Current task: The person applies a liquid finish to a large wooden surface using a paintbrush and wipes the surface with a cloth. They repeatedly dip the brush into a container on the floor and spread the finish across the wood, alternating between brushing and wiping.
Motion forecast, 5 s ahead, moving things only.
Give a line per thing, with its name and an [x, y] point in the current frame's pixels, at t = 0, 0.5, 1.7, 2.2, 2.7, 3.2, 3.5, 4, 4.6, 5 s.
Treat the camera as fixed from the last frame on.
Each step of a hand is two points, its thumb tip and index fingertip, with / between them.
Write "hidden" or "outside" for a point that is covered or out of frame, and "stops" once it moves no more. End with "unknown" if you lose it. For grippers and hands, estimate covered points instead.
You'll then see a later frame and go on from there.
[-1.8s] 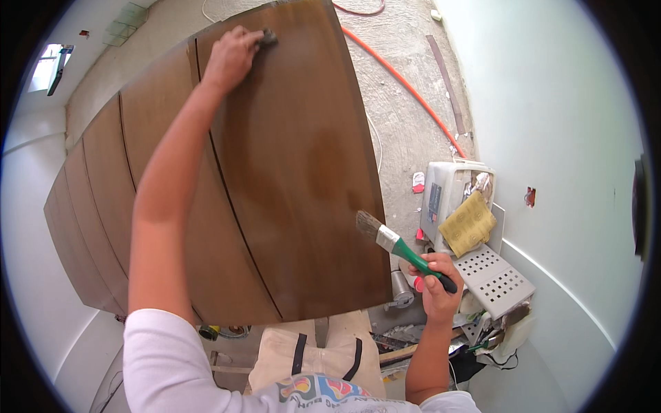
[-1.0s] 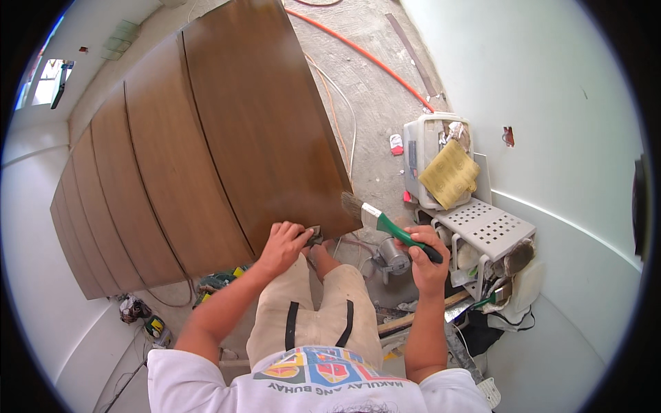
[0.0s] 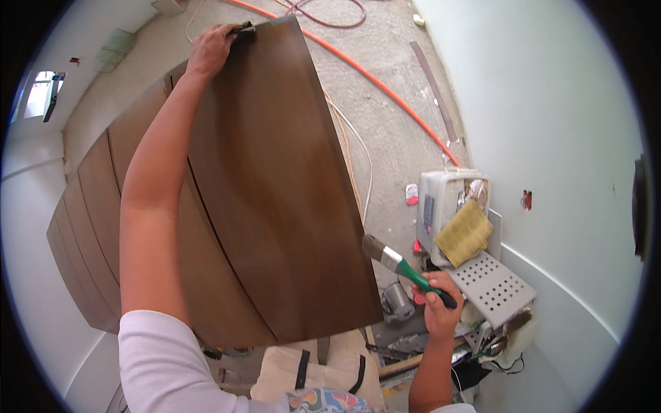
green-handled paintbrush: [407, 271] [425, 330] [418, 264] [431, 282] [442, 353] [402, 374] [355, 377] [226, 291] [227, 303] [236, 335]
small dark wiping cloth: [243, 31] [333, 279] [277, 3] [311, 88] [368, 341] [278, 299] [327, 361] [269, 369] [202, 335] [198, 316]
left hand: [231, 33]/[234, 24] [321, 291]/[332, 283] [267, 2]/outside [302, 99]/[310, 89] [360, 346]/[368, 339] [274, 310]/[276, 303] [316, 365]/[320, 359] [263, 369]/[265, 361] [198, 338]/[199, 327] [200, 325]/[197, 316]
right hand: [429, 297]/[430, 283] [440, 350]/[442, 338] [438, 287]/[438, 276] [451, 305]/[451, 292] [457, 369]/[460, 358] [422, 386]/[422, 376] [373, 384]/[370, 377] [228, 287]/[229, 280] [244, 324]/[232, 319] [244, 342]/[246, 335]

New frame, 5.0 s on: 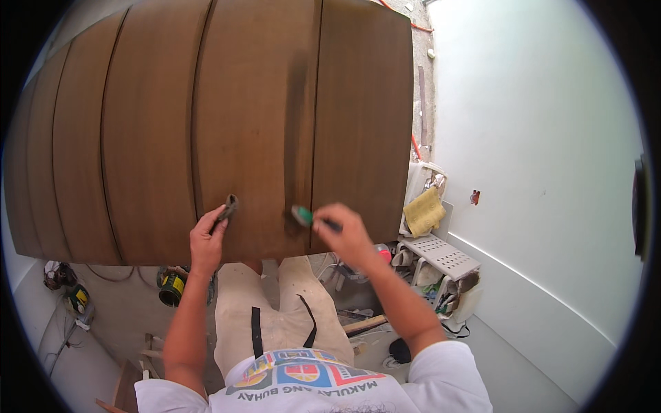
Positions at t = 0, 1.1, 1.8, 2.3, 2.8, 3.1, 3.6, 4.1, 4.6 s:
green-handled paintbrush: [306, 217] [402, 118] [374, 220] [377, 223] [388, 138] [399, 55] [399, 88] [310, 189] [174, 308]
small dark wiping cloth: [227, 209] outside [309, 258] [292, 125] outside [321, 45] [316, 61] [297, 287] [240, 326]
left hand: [224, 222]/[225, 208] outside [295, 264]/[307, 253] [275, 129]/[290, 118] outside [306, 38]/[319, 34] [300, 68]/[311, 61] [286, 293]/[294, 283] [245, 330]/[239, 326]
right hand: [318, 223]/[319, 215] [426, 136]/[423, 130] [394, 237]/[393, 228] [396, 240]/[395, 232] [413, 156]/[410, 149] [424, 77]/[422, 70] [424, 109]/[422, 100] [337, 198]/[334, 188] [176, 306]/[175, 300]

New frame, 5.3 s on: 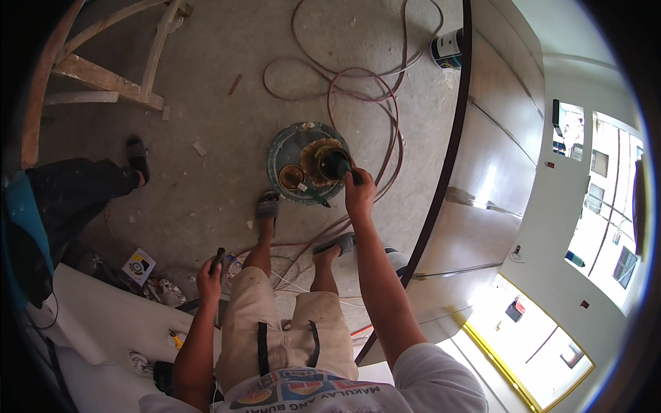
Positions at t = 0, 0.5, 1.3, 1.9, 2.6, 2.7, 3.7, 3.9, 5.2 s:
green-handled paintbrush: [344, 168] [352, 175] [345, 173] [349, 167] [432, 312] [433, 316] [453, 313] [417, 322] [464, 316]
small dark wiping cloth: [219, 260] [216, 253] [213, 248] [206, 237] [294, 205] [302, 211] [435, 253] [435, 250] [440, 266]
left hand: [219, 264]/[216, 257] [217, 258]/[216, 250] [213, 254]/[212, 246] [205, 239]/[203, 231] [305, 205]/[302, 193] [313, 210]/[310, 199] [438, 253]/[437, 247] [438, 249]/[437, 246] [444, 266]/[440, 262]
right hand: [350, 173]/[355, 170] [358, 172]/[364, 174] [346, 173]/[350, 170] [352, 173]/[358, 170] [436, 328]/[432, 322] [436, 329]/[433, 323] [450, 318]/[450, 318] [415, 329]/[414, 328] [466, 321]/[463, 320]

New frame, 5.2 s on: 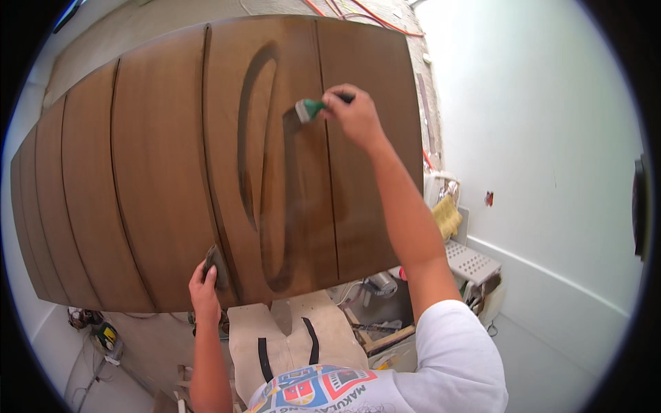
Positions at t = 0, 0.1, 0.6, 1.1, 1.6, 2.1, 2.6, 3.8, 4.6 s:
green-handled paintbrush: [314, 107] [304, 62] [288, 60] [311, 311] [271, 294] [239, 28] [252, 237] [389, 258] [382, 288]
small dark wiping cloth: [215, 265] [207, 273] [203, 281] [215, 285] [198, 299] [191, 310] [192, 300] [288, 20] [321, 299]
left hand: [212, 268]/[213, 257] [204, 275]/[204, 266] [200, 281]/[200, 272] [211, 287]/[211, 276] [193, 302]/[193, 292] [187, 313]/[186, 305] [190, 303]/[189, 294] [278, 24]/[287, 17] [307, 304]/[322, 292]
right hand: [327, 97]/[327, 101] [315, 50]/[316, 54] [298, 75]/[296, 65] [320, 332]/[315, 322] [284, 310]/[277, 297] [241, 15]/[245, 16] [275, 263]/[255, 253] [407, 275]/[404, 264] [397, 304]/[395, 294]

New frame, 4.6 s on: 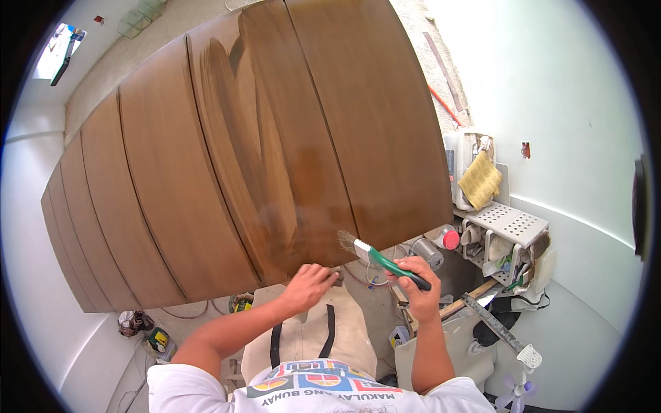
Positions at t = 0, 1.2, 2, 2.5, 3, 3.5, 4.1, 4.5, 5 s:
green-handled paintbrush: [382, 261] [361, 181] [359, 233] [354, 226] [337, 174] [333, 162] [317, 266] [338, 300] [369, 308]
small dark wiping cloth: [335, 278] [255, 40] [319, 280] [227, 125] [205, 65] [188, 47] [276, 287] [261, 258] [274, 273]
left hand: [321, 283]/[335, 270] [237, 48]/[249, 36] [305, 288]/[317, 273] [214, 139]/[222, 121] [190, 74]/[199, 60] [179, 59]/[186, 47] [264, 295]/[271, 282] [254, 272]/[259, 260] [261, 279]/[269, 268]
right hand: [400, 279]/[398, 268] [385, 194]/[381, 187] [387, 252]/[383, 238] [380, 243]/[378, 231] [366, 184]/[362, 176] [364, 168]/[359, 160] [349, 289]/[345, 270] [364, 321]/[362, 304] [391, 327]/[390, 311]

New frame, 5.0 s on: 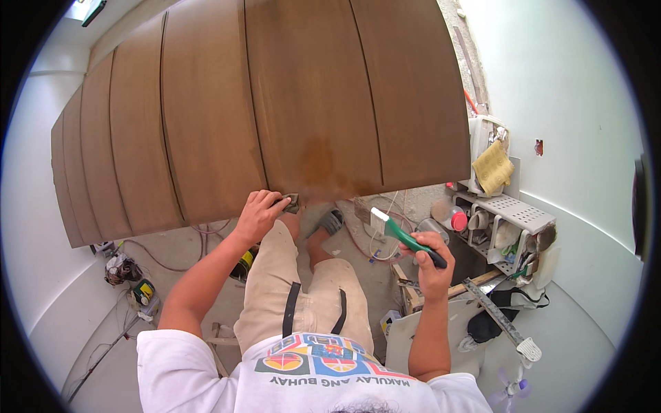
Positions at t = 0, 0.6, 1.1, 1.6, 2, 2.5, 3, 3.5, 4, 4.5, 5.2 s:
green-handled paintbrush: [397, 231] [376, 152] [359, 135] [385, 189] [401, 227] [387, 172] [366, 126] [370, 136] [406, 214] [386, 208] [374, 150]
small dark wiping cloth: [290, 202] outside [260, 1] [295, 213] [301, 207] [288, 98] outside [280, 5] [321, 207] [277, 9] [295, 16]
left hand: [275, 208]/[286, 195] [246, 0]/outside [249, 5]/outside [280, 223]/[292, 211] [286, 216]/[297, 206] [268, 104]/[282, 91] outside [269, 11]/[276, 3] [306, 213]/[319, 202] [267, 15]/[272, 7] [284, 25]/[288, 14]
right hand: [419, 255]/[417, 239] [405, 171]/[403, 165] [391, 149]/[387, 144] [415, 215]/[410, 201] [427, 254]/[423, 238] [415, 193]/[411, 184] [393, 137]/[390, 136] [397, 153]/[394, 147] [431, 241]/[427, 228] [409, 230]/[406, 220] [400, 169]/[396, 162]

